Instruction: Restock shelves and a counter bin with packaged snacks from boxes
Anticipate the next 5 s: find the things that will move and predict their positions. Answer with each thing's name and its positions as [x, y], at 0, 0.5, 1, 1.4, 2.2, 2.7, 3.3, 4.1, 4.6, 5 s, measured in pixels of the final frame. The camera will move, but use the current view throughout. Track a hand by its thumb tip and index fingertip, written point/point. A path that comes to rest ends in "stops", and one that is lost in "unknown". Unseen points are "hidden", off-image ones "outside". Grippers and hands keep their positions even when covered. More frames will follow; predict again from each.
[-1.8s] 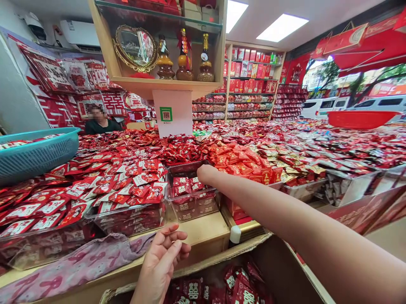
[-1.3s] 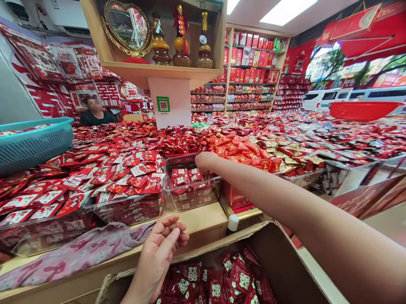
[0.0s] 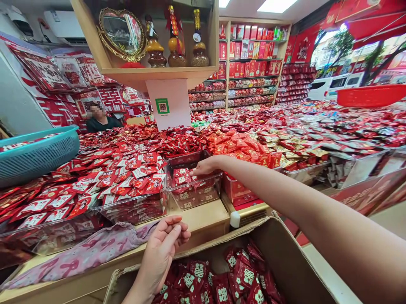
dark red snack packet: hidden hidden hidden hidden hidden hidden [188, 230] [185, 224] [181, 234] [182, 172]
left hand: [182, 225]/[181, 220] [183, 226]/[182, 222] [183, 227]/[182, 222] [182, 226]/[181, 222] [182, 226]/[182, 222] [180, 226]/[183, 223] [186, 226]/[190, 230] [175, 220]/[181, 209] [178, 226]/[167, 209] [158, 217]/[156, 209]
right hand: [189, 177]/[198, 176] [188, 185]/[201, 187] unknown

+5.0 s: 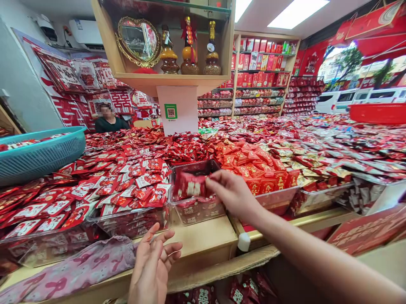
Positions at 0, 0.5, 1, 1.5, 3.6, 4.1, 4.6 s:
left hand: [161, 239]/[159, 226] [181, 246]/[174, 233] [183, 250]/[182, 239] [183, 251]/[184, 241] [193, 258]/[195, 252] [195, 257]/[197, 252] [180, 251]/[193, 250]
right hand: [204, 184]/[207, 188] [191, 193]/[195, 195] [187, 187]/[191, 187] [192, 195]/[190, 191] unknown

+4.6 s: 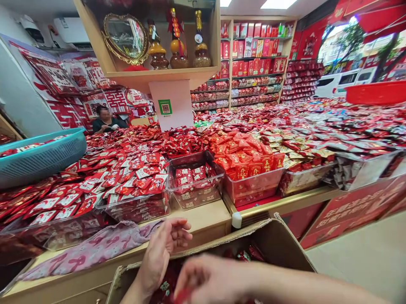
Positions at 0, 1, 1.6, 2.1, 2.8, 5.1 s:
dark red snack packet: hidden [194, 236] [193, 227] [192, 227] [196, 166] hidden
left hand: [175, 224]/[188, 224] [182, 224]/[190, 223] [194, 233]/[196, 222] [184, 222]/[180, 209] [176, 220]/[171, 211] [185, 232]/[187, 225]

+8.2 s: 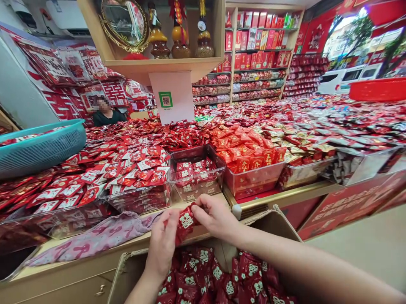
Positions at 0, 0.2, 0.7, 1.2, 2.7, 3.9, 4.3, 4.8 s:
dark red snack packet: [185, 222] [185, 224] [190, 204] [180, 222] [193, 224] [174, 210] stops
left hand: [173, 209]/[185, 209] [181, 212]/[185, 215] [170, 206]/[174, 201] [171, 209]/[174, 194] [180, 216]/[183, 225] [161, 207]/[163, 214] stops
right hand: [194, 205]/[198, 214] [186, 208]/[194, 218] [197, 199]/[204, 208] [192, 216]/[191, 218] [201, 200]/[205, 215] [205, 179]/[201, 176] [206, 184]/[204, 181] [197, 184]/[200, 184]

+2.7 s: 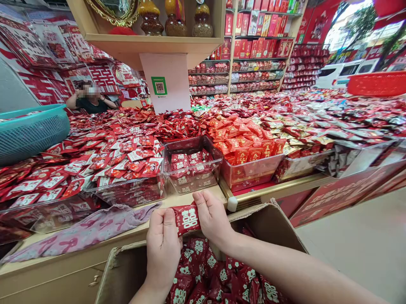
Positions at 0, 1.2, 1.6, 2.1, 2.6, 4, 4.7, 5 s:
dark red snack packet: [187, 219] [167, 205] [168, 205] [168, 206] [169, 207] stops
left hand: [173, 211]/[176, 219] [152, 201]/[154, 209] [152, 202]/[155, 209] [152, 201]/[155, 210] [153, 201]/[157, 209] [154, 202]/[158, 210] [157, 203]/[160, 210] [156, 205]/[161, 210]
right hand: [196, 194]/[200, 209] [200, 171]/[196, 169] [201, 177]/[199, 174] [192, 177]/[195, 177] [193, 168]/[199, 170] [185, 168]/[199, 170] [188, 154]/[187, 151] [174, 166]/[176, 164]

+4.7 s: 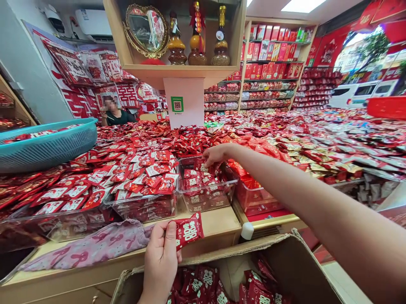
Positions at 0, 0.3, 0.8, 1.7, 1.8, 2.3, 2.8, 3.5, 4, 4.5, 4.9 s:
left hand: [176, 225]/[177, 231] [175, 226]/[178, 232] [176, 225]/[178, 231] [170, 222]/[171, 223] [173, 223]/[173, 223] [176, 224]/[178, 230] [181, 226]/[180, 225] [184, 228]/[182, 228] [181, 230]/[181, 228] [187, 233]/[186, 231] [169, 225]/[191, 231]
right hand: [204, 172]/[204, 168] [189, 182]/[191, 180] [190, 188]/[192, 185] [186, 248]/[188, 215] [187, 249]/[189, 216] [195, 233]/[199, 227] unknown

